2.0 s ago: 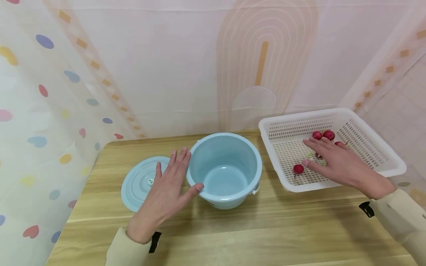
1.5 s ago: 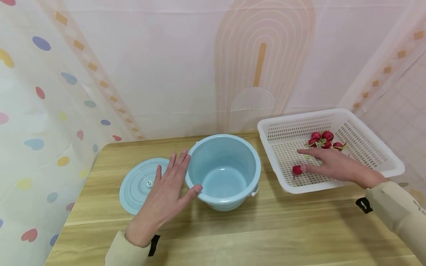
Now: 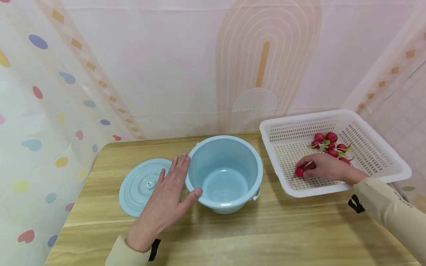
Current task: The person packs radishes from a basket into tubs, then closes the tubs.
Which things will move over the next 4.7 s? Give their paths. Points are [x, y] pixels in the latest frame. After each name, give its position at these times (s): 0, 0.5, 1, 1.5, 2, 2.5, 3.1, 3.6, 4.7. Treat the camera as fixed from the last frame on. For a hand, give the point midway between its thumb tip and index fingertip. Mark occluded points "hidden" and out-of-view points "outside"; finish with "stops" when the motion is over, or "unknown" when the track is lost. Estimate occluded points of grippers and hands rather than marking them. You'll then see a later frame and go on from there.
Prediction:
red radish with a thin root: [300, 171] [306, 160] [308, 152] [302, 152] [278, 154] [256, 158] [243, 167] [241, 169] [224, 181]
right hand: [287, 170] [296, 161] [299, 154] [294, 154] [269, 158] [248, 160] [233, 169] [230, 170] [295, 127]

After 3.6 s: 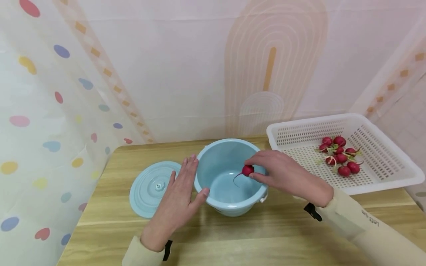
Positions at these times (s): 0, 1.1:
red radish with a thin root: [248, 171] [231, 183]
right hand: [237, 172] [301, 130]

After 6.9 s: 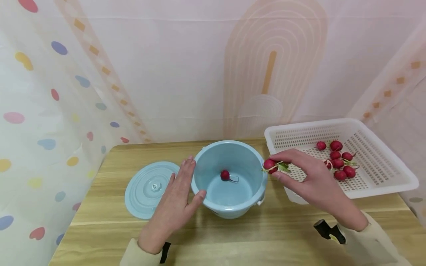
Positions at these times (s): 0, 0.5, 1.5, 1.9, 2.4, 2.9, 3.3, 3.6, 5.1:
red radish with green leaves: [270, 166] [250, 174] [243, 179] [234, 176] [227, 185] stops
right hand: [261, 170] [241, 176] [233, 180] [234, 178] [261, 171] [302, 168] [327, 168] [331, 167] [324, 175]

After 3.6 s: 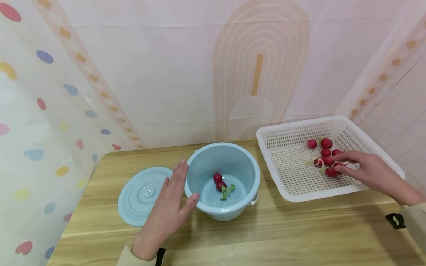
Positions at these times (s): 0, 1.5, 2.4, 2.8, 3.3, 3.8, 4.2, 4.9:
large round red radish: [331, 171] [330, 174] [330, 175] [329, 169] [328, 161] [320, 159] [307, 162] [282, 171]
right hand: [322, 165] [316, 172] [316, 175] [315, 169] [318, 161] [312, 160] [298, 165] [273, 174]

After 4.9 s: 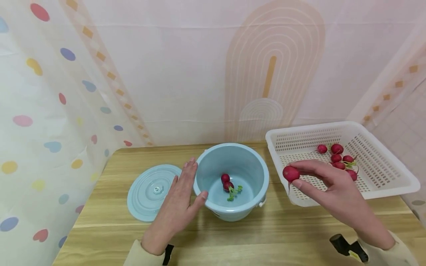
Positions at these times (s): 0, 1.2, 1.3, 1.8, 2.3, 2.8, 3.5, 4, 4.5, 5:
large round red radish: [291, 174] [253, 176] [252, 176] [243, 175] [249, 198] stops
right hand: [281, 176] [244, 178] [243, 178] [232, 176] [229, 173] [239, 174] [276, 167] [302, 163] [313, 163] [316, 163]

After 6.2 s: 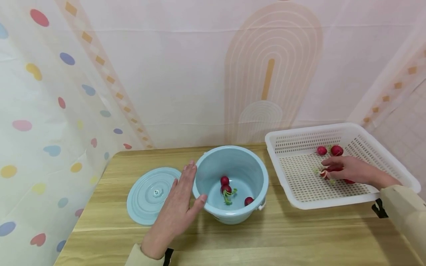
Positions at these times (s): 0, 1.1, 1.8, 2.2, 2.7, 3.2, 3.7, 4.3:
red radish with pale stems: [325, 174] [328, 178] [331, 167] [326, 164] [319, 166] [303, 167] [278, 172] [257, 176]
right hand: [313, 170] [314, 176] [320, 166] [317, 164] [309, 166] [294, 168] [271, 173] [249, 176]

